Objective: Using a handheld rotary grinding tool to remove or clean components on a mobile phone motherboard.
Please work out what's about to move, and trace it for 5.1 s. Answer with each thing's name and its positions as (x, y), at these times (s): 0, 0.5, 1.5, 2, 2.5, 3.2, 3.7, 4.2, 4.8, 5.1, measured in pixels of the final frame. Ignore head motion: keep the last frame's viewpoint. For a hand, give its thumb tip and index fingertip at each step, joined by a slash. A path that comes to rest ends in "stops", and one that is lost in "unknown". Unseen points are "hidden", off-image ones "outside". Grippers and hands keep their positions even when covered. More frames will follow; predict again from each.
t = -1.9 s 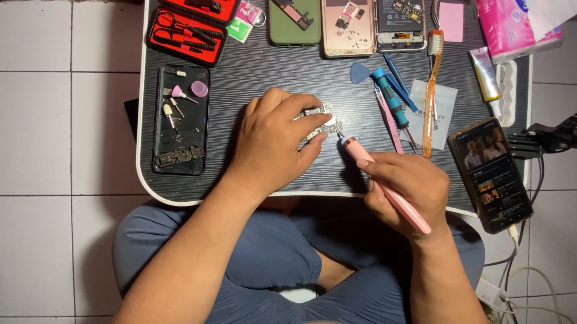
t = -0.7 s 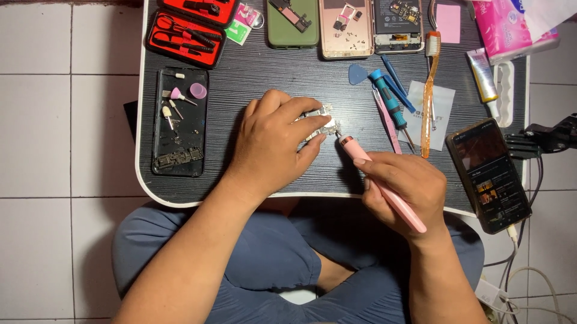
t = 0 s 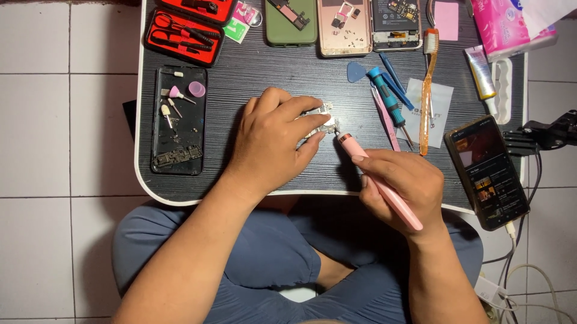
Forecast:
pink rotary grinding pen: (380, 181) (382, 181) (391, 185) (395, 191) (397, 188) (413, 176) (394, 181) stops
left hand: (319, 134)/(326, 119) (319, 133)/(328, 117) (328, 140)/(335, 113) (329, 140)/(330, 108) (329, 140)/(329, 109) (326, 139)/(327, 102) (323, 139)/(328, 109) stops
right hand: (363, 183)/(361, 162) (363, 182)/(362, 161) (374, 175)/(373, 162) (379, 182)/(379, 169) (385, 180)/(382, 163) (389, 171)/(390, 155) (376, 175)/(377, 164) (372, 173)/(376, 163) (377, 171)/(379, 160) (373, 168)/(377, 159)

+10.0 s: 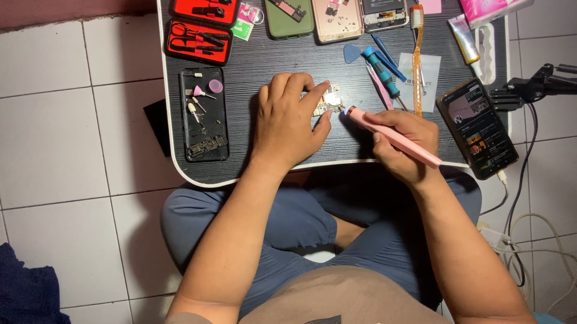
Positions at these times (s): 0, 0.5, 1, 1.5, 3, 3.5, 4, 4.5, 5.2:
pink rotary grinding pen: (392, 137) (403, 136) (408, 134) (408, 136) (374, 140) (366, 141) (367, 139) (425, 121) (397, 139)
left hand: (326, 113)/(326, 86) (347, 119)/(350, 100) (384, 140)/(396, 129) (379, 141)/(397, 130) (358, 130)/(362, 147) (358, 139)/(360, 149) (364, 137)/(364, 152) (325, 102)/(320, 87) (331, 109)/(333, 82)
right hand: (374, 133)/(370, 121) (388, 136)/(380, 116) (390, 135)/(392, 117) (393, 138)/(394, 120) (358, 138)/(372, 112) (344, 139)/(361, 115) (344, 138)/(364, 114) (407, 119)/(414, 90) (384, 136)/(378, 125)

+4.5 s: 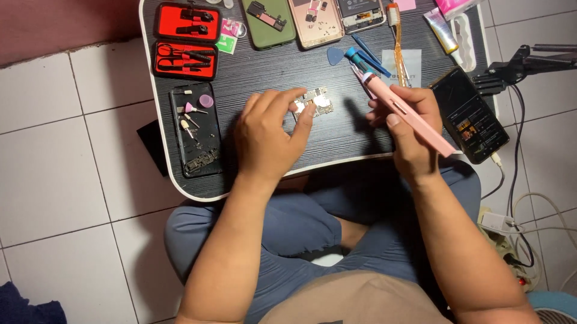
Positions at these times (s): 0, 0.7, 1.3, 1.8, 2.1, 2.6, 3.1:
pink rotary grinding pen: (408, 114) (385, 134) stops
left hand: (312, 106)/(306, 92) (319, 112)/(318, 87) stops
right hand: (391, 114)/(395, 87) (372, 132)/(365, 123) stops

